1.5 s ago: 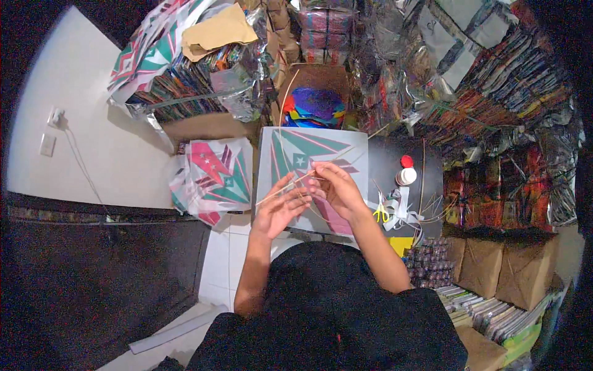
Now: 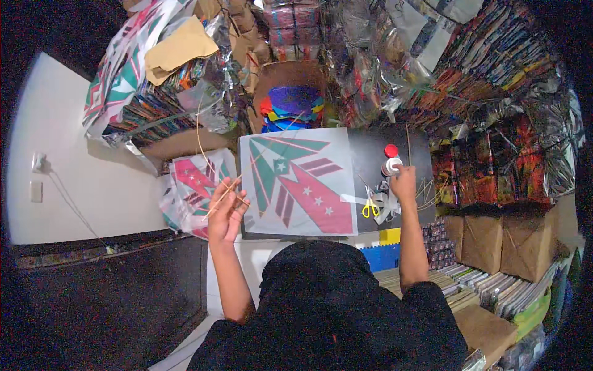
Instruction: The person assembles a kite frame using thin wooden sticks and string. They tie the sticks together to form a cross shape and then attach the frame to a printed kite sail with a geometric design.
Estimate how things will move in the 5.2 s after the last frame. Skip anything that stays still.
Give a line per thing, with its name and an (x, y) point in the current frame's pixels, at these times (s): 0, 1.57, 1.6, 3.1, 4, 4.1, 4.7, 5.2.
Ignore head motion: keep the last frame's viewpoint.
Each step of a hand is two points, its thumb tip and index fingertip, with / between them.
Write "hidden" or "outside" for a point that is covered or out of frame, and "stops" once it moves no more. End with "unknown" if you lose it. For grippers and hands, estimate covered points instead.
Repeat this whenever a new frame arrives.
crossed bamboo stick kite frame: (229, 188) (286, 203) (286, 203) (283, 201) stops
left hand: (230, 195)/(228, 180) (291, 212)/(287, 190) (291, 212)/(288, 190) (285, 209)/(281, 190) stops
right hand: (394, 177)/(396, 166) (309, 204)/(301, 191) (309, 205)/(300, 192) (302, 225)/(289, 214) (298, 250)/(279, 246) (298, 255)/(278, 253) (304, 237)/(287, 225) (302, 243)/(284, 232)

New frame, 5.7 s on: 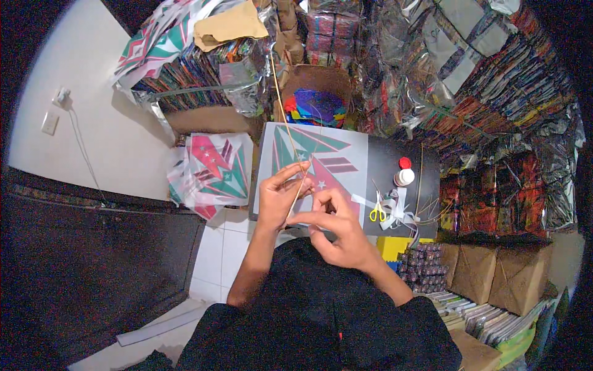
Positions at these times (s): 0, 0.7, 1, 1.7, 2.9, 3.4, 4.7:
right hand: (315, 232)/(296, 221) (320, 214)/(307, 197) (315, 225)/(298, 211) (321, 215)/(308, 194) (329, 213)/(313, 199) (356, 174)/(349, 155) (336, 188)/(326, 169)

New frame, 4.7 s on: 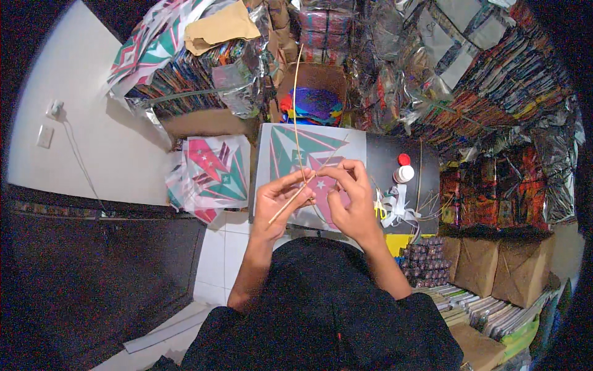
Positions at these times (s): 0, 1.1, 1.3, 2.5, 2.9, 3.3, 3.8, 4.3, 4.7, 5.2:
crossed bamboo stick kite frame: (306, 184) (302, 184) (304, 185) (299, 185) (299, 185) (301, 185) (298, 183) (295, 184) stops
left hand: (308, 193)/(306, 170) (303, 192)/(301, 173) (304, 193)/(303, 173) (299, 194)/(298, 172) (299, 194)/(298, 173) (301, 195)/(300, 174) (298, 191)/(298, 172) (295, 192)/(294, 170) stops
right hand: (335, 191)/(324, 172) (352, 178)/(342, 159) (344, 186)/(334, 167) (375, 173)/(370, 151) (375, 170)/(371, 149) (363, 176)/(357, 155) (339, 193)/(329, 172) (368, 173)/(363, 150) (356, 180)/(350, 157) (371, 175)/(371, 147)

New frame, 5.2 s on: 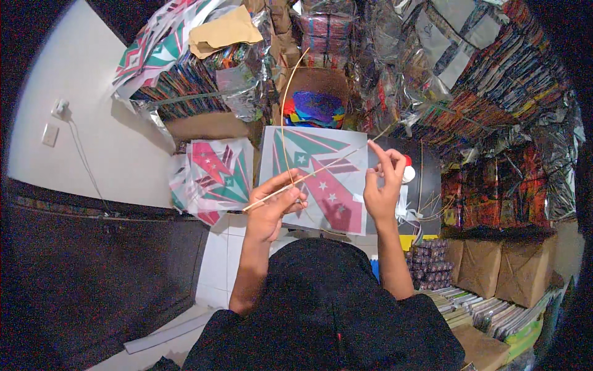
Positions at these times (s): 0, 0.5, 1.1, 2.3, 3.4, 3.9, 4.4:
right hand: (372, 173)/(371, 146) (357, 181)/(352, 152) (362, 176)/(356, 149) (362, 175)/(357, 152) (325, 198)/(314, 173) (343, 180)/(334, 157) (329, 197)/(317, 177)

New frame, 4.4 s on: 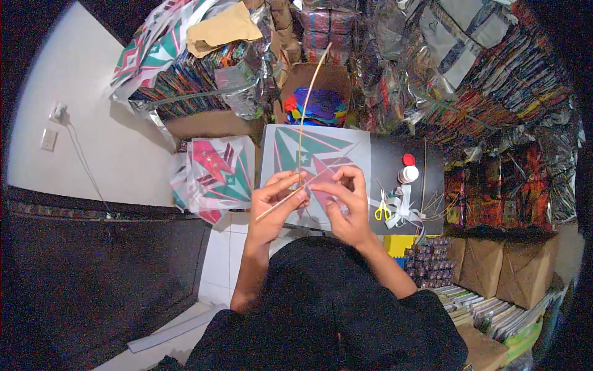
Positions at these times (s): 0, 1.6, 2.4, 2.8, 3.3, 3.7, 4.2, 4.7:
crossed bamboo stick kite frame: (300, 188) (287, 179) (250, 174) (228, 177) (234, 183) (237, 182) (230, 174) (234, 168)
left hand: (303, 196)/(303, 174) (288, 186)/(289, 166) (250, 180)/(252, 163) (224, 184)/(225, 166) (230, 189)/(230, 171) (233, 188)/(236, 169) (228, 179)/(229, 163) (232, 173)/(234, 159)
right hand: (332, 202)/(319, 182) (356, 171)/(351, 147) (365, 172)/(359, 154) (371, 159)/(374, 140) (347, 165)/(347, 142) (335, 172)/(333, 150) (372, 169)/(373, 152) (405, 179)/(413, 174)

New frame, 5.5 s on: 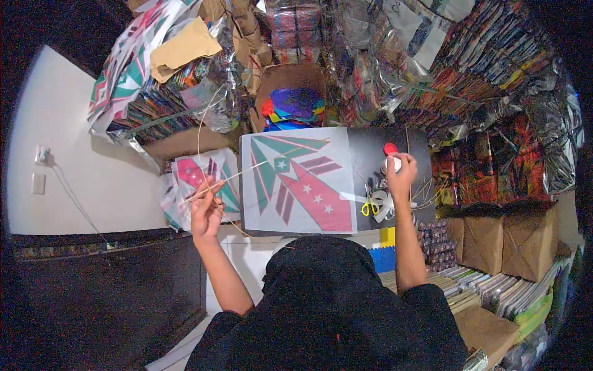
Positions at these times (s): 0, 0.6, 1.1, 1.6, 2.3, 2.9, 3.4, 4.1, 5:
crossed bamboo stick kite frame: (212, 186) (211, 191) (214, 192) (214, 193) (213, 198) stops
left hand: (208, 193)/(209, 177) (209, 198)/(210, 180) (212, 198)/(213, 180) (212, 201)/(213, 181) (210, 206)/(211, 186) stops
right hand: (389, 159)/(395, 155) (364, 147)/(357, 141) (364, 147)/(358, 142) (361, 148)/(356, 143) (355, 153)/(350, 145) (353, 154)/(347, 148) (349, 159)/(344, 150) (343, 164)/(337, 156) (325, 168)/(319, 158)

